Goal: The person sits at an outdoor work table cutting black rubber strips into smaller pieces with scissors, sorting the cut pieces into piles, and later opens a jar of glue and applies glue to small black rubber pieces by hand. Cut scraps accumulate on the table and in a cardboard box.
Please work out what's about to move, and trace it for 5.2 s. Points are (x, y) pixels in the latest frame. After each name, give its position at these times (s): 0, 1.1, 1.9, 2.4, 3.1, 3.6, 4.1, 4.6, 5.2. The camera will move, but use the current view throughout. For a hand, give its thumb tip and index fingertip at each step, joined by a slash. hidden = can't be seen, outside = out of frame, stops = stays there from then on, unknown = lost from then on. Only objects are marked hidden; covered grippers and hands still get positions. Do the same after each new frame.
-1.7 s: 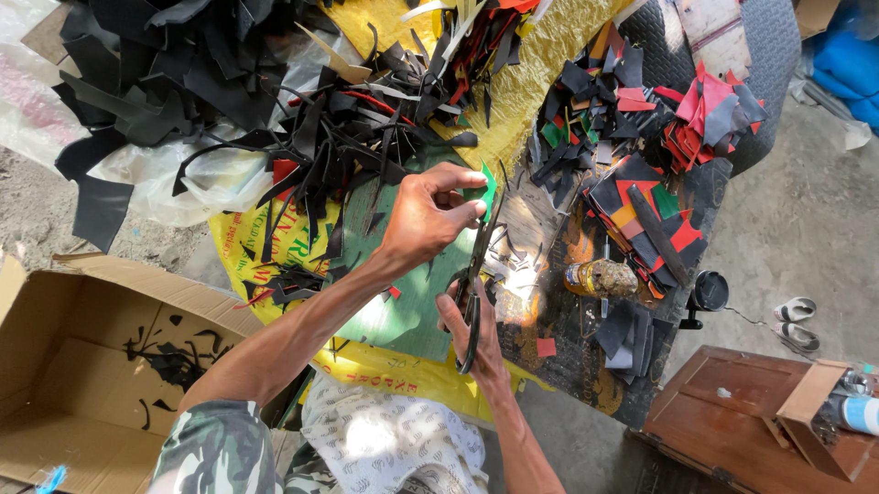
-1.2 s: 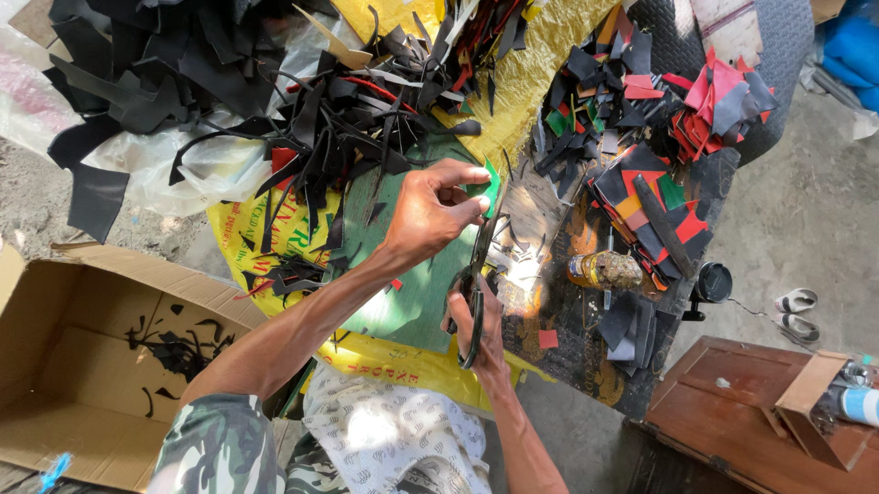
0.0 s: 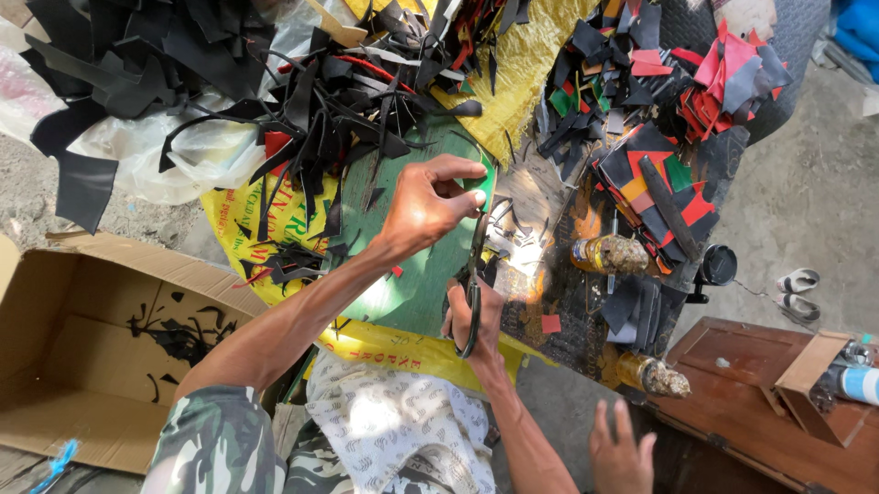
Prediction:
black-handled scissors: (475, 261) (436, 240) stops
small green rubber piece: (485, 182) hidden (392, 181) stops
capped glue jar with yellow label: (610, 254) (610, 254) (673, 417) outside hidden hidden hidden hidden hidden
amber glue jar: (643, 373) (643, 373) (643, 373) hidden hidden (604, 353) (585, 318) (570, 304) (570, 304)
glue-crusted jar lid: (670, 381) (670, 381) (670, 381) hidden hidden (670, 333) (561, 77) (589, 251) (532, 186)
left hand: (481, 198)/(484, 175) (385, 187)/(403, 158) (578, 319)/(599, 277) (613, 419)/(679, 394) (639, 401)/(673, 389) (650, 364)/(673, 349) (591, 83)/(587, 81) (582, 272)/(605, 226) (598, 297)/(591, 290)
right hand: (453, 284)/(449, 298) (554, 288)/(565, 279) (642, 417)/(686, 392) outside outside (585, 388)/(587, 320) (542, 301)/(583, 301) (602, 348)/(625, 344) (592, 321)/(620, 314)

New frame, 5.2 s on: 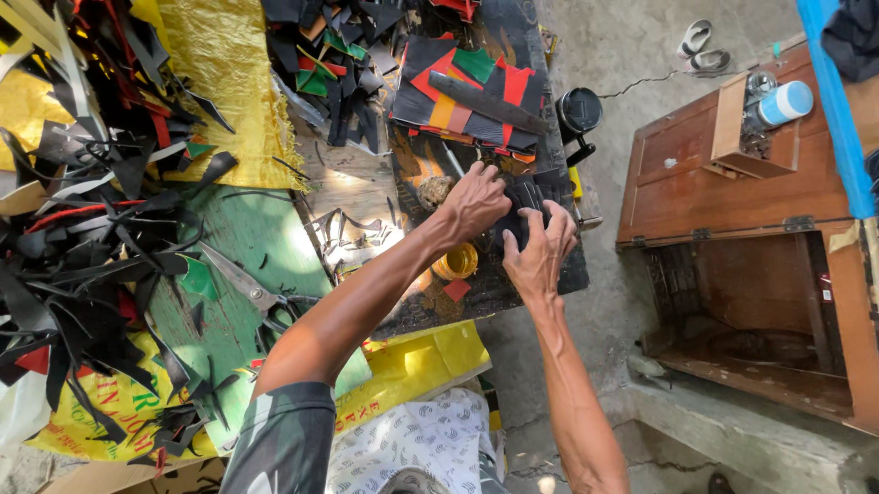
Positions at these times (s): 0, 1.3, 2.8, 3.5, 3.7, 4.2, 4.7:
white ballpoint pen: (453, 161) (291, 171) (308, 165) stops
small black rubber piece: hidden hidden (384, 229) (371, 235) (377, 235) (377, 246) (400, 270)
left hand: (497, 210)/(487, 208) (353, 178)/(366, 147) (389, 234)/(395, 214) (382, 240)/(384, 212) (386, 240)/(390, 210) (389, 241)/(397, 215) (420, 257)/(432, 222)
right hand: (506, 235)/(523, 213) (513, 244)/(527, 237) (487, 276)/(461, 254) (498, 283)/(469, 259) (497, 287)/(468, 258) (493, 292)/(464, 278) (446, 255)/(447, 211)

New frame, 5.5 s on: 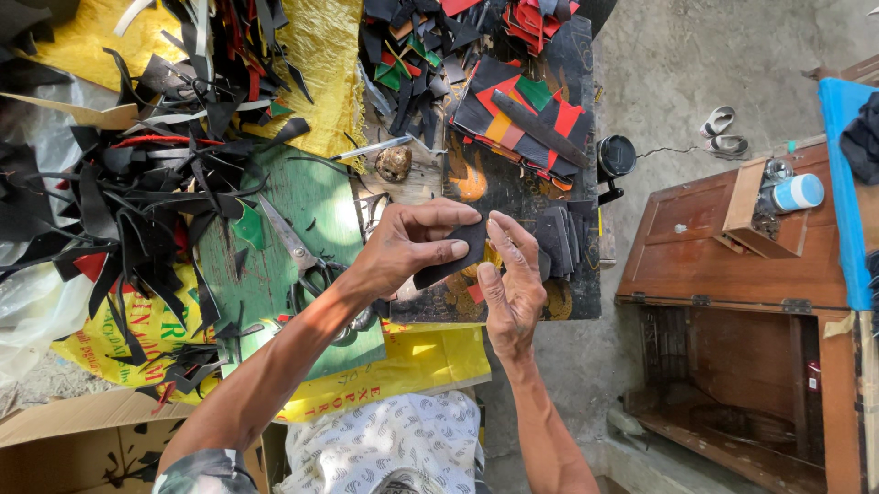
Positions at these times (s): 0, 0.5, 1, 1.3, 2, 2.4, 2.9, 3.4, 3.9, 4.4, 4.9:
small black rubber piece: (456, 252) (457, 240) (458, 235) (459, 233) (485, 205) stops
small black rubber piece: hidden hidden hidden hidden (549, 246) (553, 255) (437, 183) (428, 236) (463, 253) (465, 252) (462, 246)
left hand: (463, 248)/(475, 220) (461, 237)/(473, 206) (460, 232)/(471, 202) (461, 231)/(471, 201) (478, 200)/(500, 191) (490, 205)/(505, 194) (439, 225)/(443, 207) (430, 237)/(431, 218) (457, 267)/(474, 235) (460, 271)/(479, 238) (460, 259)/(476, 225)
right hand: (484, 265)/(490, 224) (481, 272)/(487, 233) (479, 276)/(491, 233) (477, 280)/(486, 238) (539, 274)/(570, 231) (558, 264)/(596, 236) (514, 287)/(498, 273) (506, 288)/(489, 275) (486, 281)/(502, 225) (487, 280)/(500, 226) (485, 284)/(492, 236)

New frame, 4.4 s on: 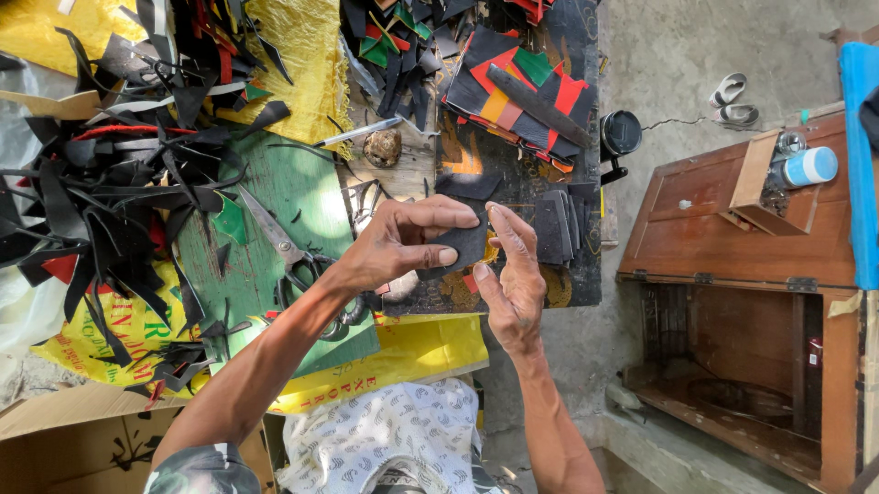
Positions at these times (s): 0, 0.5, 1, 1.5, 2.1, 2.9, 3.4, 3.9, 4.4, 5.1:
small black rubber piece: (459, 240) (455, 234) (455, 225) (436, 194) (474, 188) (499, 218) (496, 222) (490, 219) (482, 215) (482, 215)
small black rubber piece: hidden hidden hidden hidden (550, 229) (550, 229) (550, 229) (551, 229) (431, 192) (433, 234)
left hand: (453, 260)/(473, 225) (453, 248)/(471, 211) (451, 238)/(467, 202) (431, 208)/(454, 176) (464, 193)/(484, 180) (492, 219)/(501, 202) (490, 227)/(484, 193) (519, 222)/(533, 185) (425, 206)/(431, 191) (428, 243)/(441, 226)
right hand: (482, 268)/(495, 212) (480, 273)/(487, 223) (486, 274)/(488, 234) (562, 240)/(572, 200) (573, 268)/(588, 238) (539, 264)/(586, 234) (540, 260)/(592, 226) (567, 257)/(624, 218) (505, 279)/(486, 260) (509, 267)/(489, 259)

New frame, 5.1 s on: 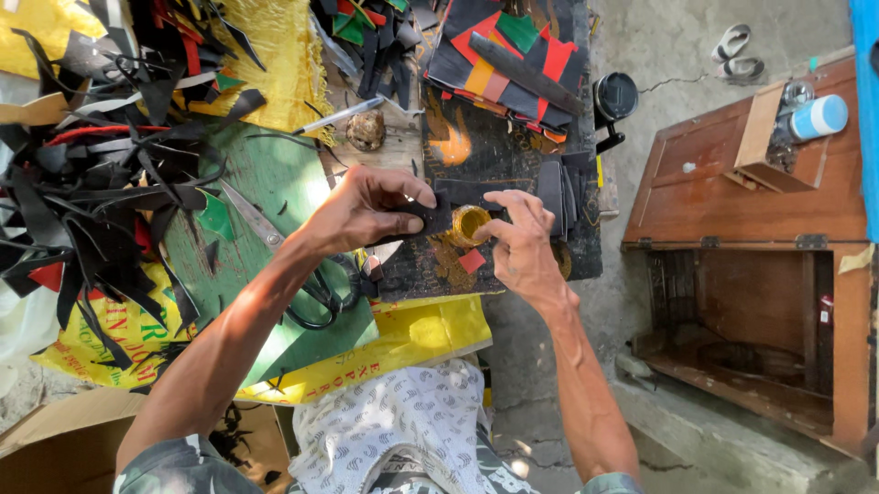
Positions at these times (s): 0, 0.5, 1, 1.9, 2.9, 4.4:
small black rubber piece: (423, 217) (437, 226) (436, 227) (437, 230) (436, 227) (494, 160)
left hand: (419, 226)/(431, 208) (439, 238)/(458, 212) (437, 237)/(456, 212) (440, 241)/(458, 218) (438, 239)/(457, 213) (474, 160)/(488, 152)
right hand: (505, 244)/(484, 239) (471, 244)/(478, 197) (466, 248)/(473, 204) (479, 250)/(476, 208) (505, 248)/(477, 192) (542, 240)/(586, 202)

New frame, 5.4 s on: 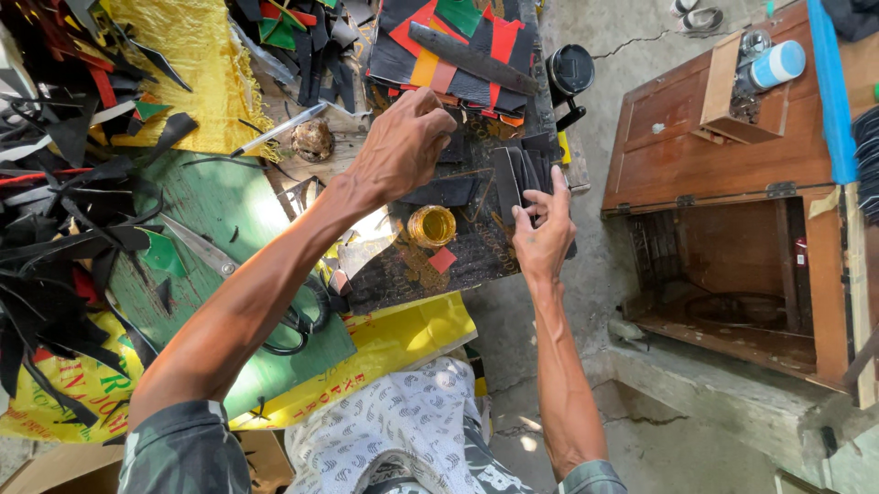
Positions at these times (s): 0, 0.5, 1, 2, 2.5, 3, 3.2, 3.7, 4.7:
small black rubber piece: (510, 184) (501, 181) (381, 178) (378, 177) (382, 200) (402, 227) (403, 229) (403, 228) (404, 217)
left hand: (443, 137)/(446, 132) (474, 206)/(507, 190) (388, 176)/(375, 134) (373, 190)/(377, 171) (381, 210)/(389, 186) (405, 239)/(416, 217) (406, 241)/(418, 219) (407, 241)/(418, 220) (405, 231)/(417, 208)
right hand: (518, 210)/(557, 168) (527, 213)/(551, 154) (473, 246)/(443, 224) (475, 245)/(451, 235) (506, 230)/(489, 225) (442, 248)/(438, 198) (442, 248)/(436, 199) (440, 250)/(438, 204) (435, 250)/(440, 220)

